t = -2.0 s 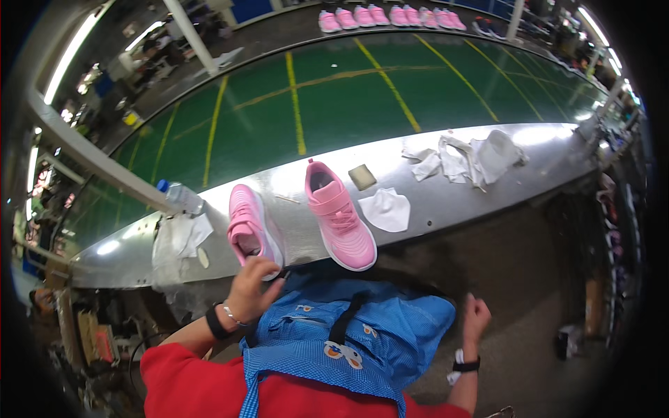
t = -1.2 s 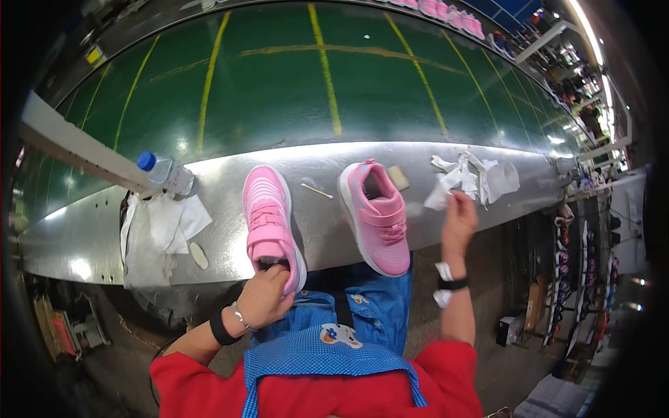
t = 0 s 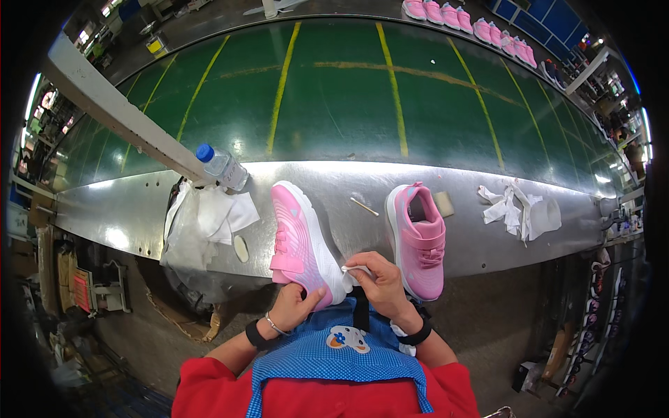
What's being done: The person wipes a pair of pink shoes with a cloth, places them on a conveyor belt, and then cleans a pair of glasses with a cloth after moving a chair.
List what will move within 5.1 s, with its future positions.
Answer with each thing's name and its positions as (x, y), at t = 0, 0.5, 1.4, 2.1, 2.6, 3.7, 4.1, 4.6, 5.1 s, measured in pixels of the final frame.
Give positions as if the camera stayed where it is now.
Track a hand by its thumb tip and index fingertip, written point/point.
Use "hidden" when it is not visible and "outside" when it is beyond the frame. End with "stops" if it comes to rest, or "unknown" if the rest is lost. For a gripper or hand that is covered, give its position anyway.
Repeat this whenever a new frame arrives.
pink sneaker: (303, 243) (306, 244) (309, 243) (305, 237) (315, 251) (314, 259) (315, 257) (318, 253) (319, 252)
small white wiping cloth: (352, 276) (368, 271) (355, 257) (361, 262) (387, 272) (384, 282) (383, 278) (383, 273) (387, 271)
left hand: (322, 292)/(316, 296) (325, 294)/(318, 295) (326, 299)/(320, 295) (312, 296)/(298, 293) (271, 276)/(274, 268) (275, 269)/(283, 256) (276, 269)/(285, 257) (281, 265)/(292, 250) (277, 264)/(287, 249)
right hand: (356, 272)/(351, 266) (363, 256)/(363, 246) (350, 242)/(349, 234) (360, 247)/(358, 236) (395, 258)/(396, 250) (383, 272)/(384, 260) (382, 266)/(383, 257) (381, 261)/(381, 252) (386, 255)/(388, 245)

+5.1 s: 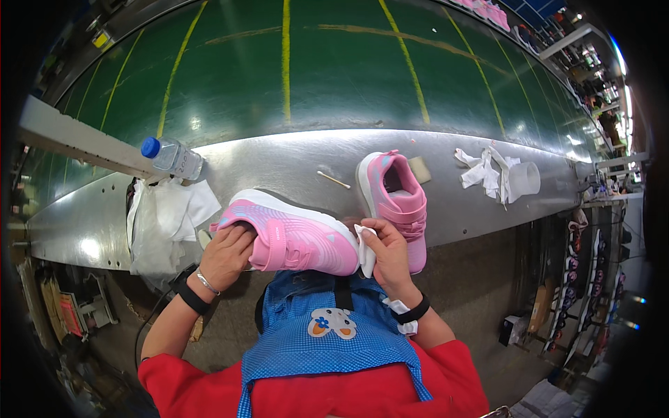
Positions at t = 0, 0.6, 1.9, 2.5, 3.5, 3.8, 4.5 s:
pink sneaker: (291, 236) (291, 229) (284, 215) (286, 226) (280, 233) (280, 235) (270, 245)
small white wiping cloth: (366, 250) (371, 245) (335, 254) (328, 237) (303, 214) (307, 216) (298, 221)
left hand: (248, 256)/(255, 238) (241, 263)/(245, 248) (300, 286)/(294, 263) (274, 266)/(288, 241) (293, 257)/(298, 235) (287, 253)/(278, 202) (266, 262)/(265, 217)
right hand: (364, 232)/(364, 221) (371, 229)/(371, 218) (329, 241)/(327, 232) (326, 233)/(325, 224) (298, 213)/(299, 205) (307, 205)/(307, 203) (286, 219)/(285, 211)

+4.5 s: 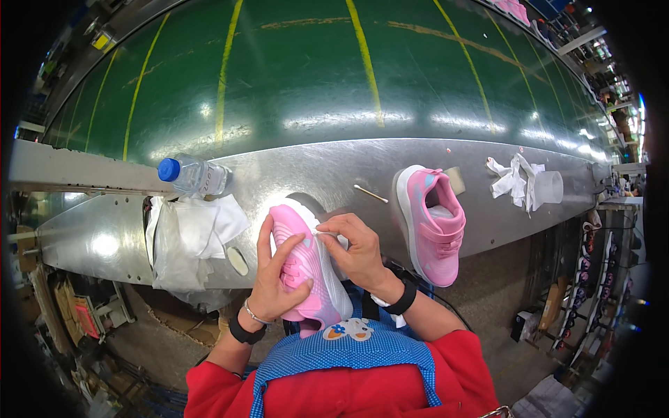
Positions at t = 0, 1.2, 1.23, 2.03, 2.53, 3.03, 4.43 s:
pink sneaker: (308, 265) (304, 252) (306, 249) (307, 238) (307, 239) (308, 230) (357, 241)
small white wiping cloth: (337, 239) (342, 254) (342, 249) (359, 260) (366, 275) (345, 237) (462, 297)
left hand: (304, 281)/(303, 237) (319, 306)/(309, 268) (320, 301)/(312, 265) (314, 272)/(324, 265) (312, 271)/(323, 265) (319, 266)/(329, 261) (350, 251)/(362, 243)
right hand: (324, 238)/(323, 230) (336, 253)/(335, 248) (337, 248)/(335, 243) (351, 260)/(350, 253) (359, 264)/(360, 258) (339, 240)/(340, 233) (470, 278)/(469, 274)

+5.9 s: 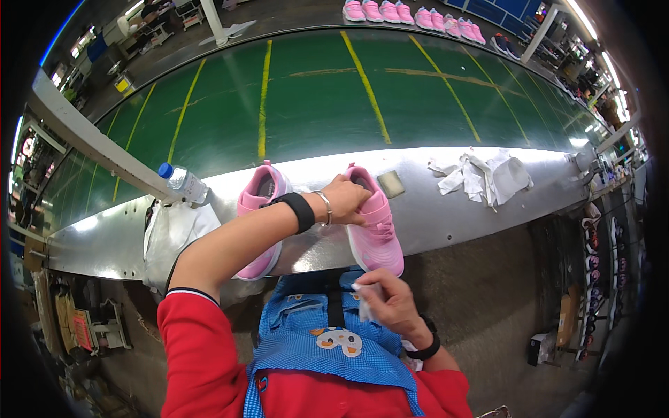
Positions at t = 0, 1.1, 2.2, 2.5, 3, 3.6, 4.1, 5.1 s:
pink sneaker: (261, 214) (313, 223) (363, 223) stops
pink sneaker: (372, 222) (221, 229) (266, 266) (268, 257) (272, 254) (274, 252) (273, 250) (280, 248)
small white wiping cloth: (367, 300) (363, 217) (302, 287) (304, 275) (297, 256) (280, 216) (307, 284) (322, 284)
left hand: (357, 224)/(365, 203) (203, 238)/(205, 220) (250, 258)/(249, 251) (253, 242)/(250, 238) (254, 231)/(250, 233) (258, 228)/(257, 224) (254, 225)/(254, 223) (263, 215)/(260, 220)
right hand: (363, 290)/(361, 283) (336, 203)/(341, 198) (302, 281)/(301, 277) (305, 271)/(305, 266) (296, 258)/(295, 252) (279, 223)/(281, 219) (308, 290)/(308, 286) (314, 283)/(317, 279)

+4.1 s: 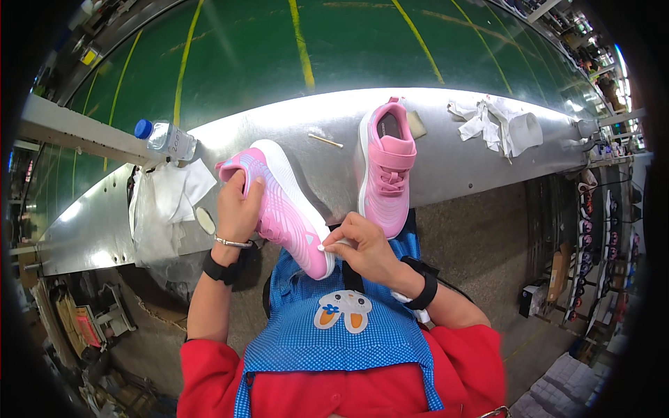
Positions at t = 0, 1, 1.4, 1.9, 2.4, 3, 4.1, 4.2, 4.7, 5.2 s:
pink sneaker: (387, 167) (387, 167) (387, 167) (387, 167) (387, 167) (387, 173) (339, 186) (334, 186) (336, 187) (369, 228)
pink sneaker: (282, 207) (289, 203) (283, 199) (281, 189) (285, 190) (285, 190) (281, 194) (278, 189) (288, 185) (329, 160)
small white wiping cloth: (332, 246) (348, 242) (361, 273) (433, 214) (433, 186) (410, 174) (460, 154) stops
left hand: (258, 180)/(257, 177) (268, 166)/(264, 172) (267, 162)/(261, 166) (300, 150)/(281, 143) (333, 167)/(339, 140) (377, 165)/(384, 144) (291, 178)/(286, 139) (272, 181)/(242, 137) (301, 222)/(271, 178) (242, 170)/(265, 154)
right hand: (330, 250)/(329, 245) (335, 241)/(338, 236) (349, 272)/(350, 269) (420, 197)/(421, 178) (423, 162)/(425, 155) (390, 163)/(396, 163) (362, 185)/(359, 163) (355, 158)/(345, 141) (313, 147)/(306, 148) (421, 169)/(410, 158)

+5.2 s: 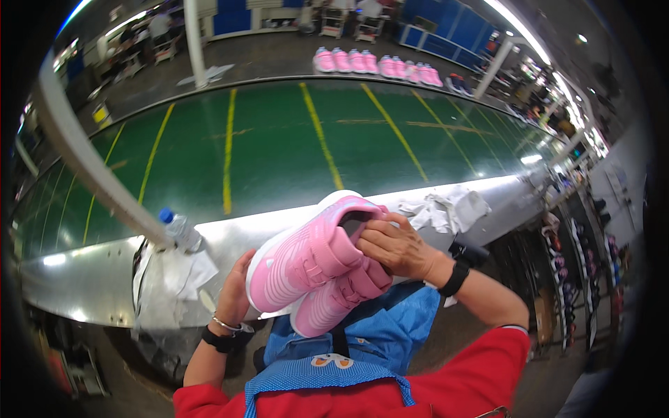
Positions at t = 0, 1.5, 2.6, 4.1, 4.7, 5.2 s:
pink sneaker: (340, 298) (519, 290) (505, 178) (517, 135) (517, 138) (558, 138)
pink sneaker: (308, 254) (531, 265) (498, 197) (510, 146) (511, 147) (555, 139)
left hand: (244, 259)/(259, 249) (525, 239)/(520, 258) (507, 199)/(496, 203) (483, 224)/(470, 206) (492, 213)/(476, 201) (467, 215)/(458, 195)
right hand: (373, 253)/(364, 247) (545, 290)/(547, 283) (515, 196)/(514, 194) (522, 142)/(522, 143) (525, 141)/(525, 140) (532, 134)/(531, 134)

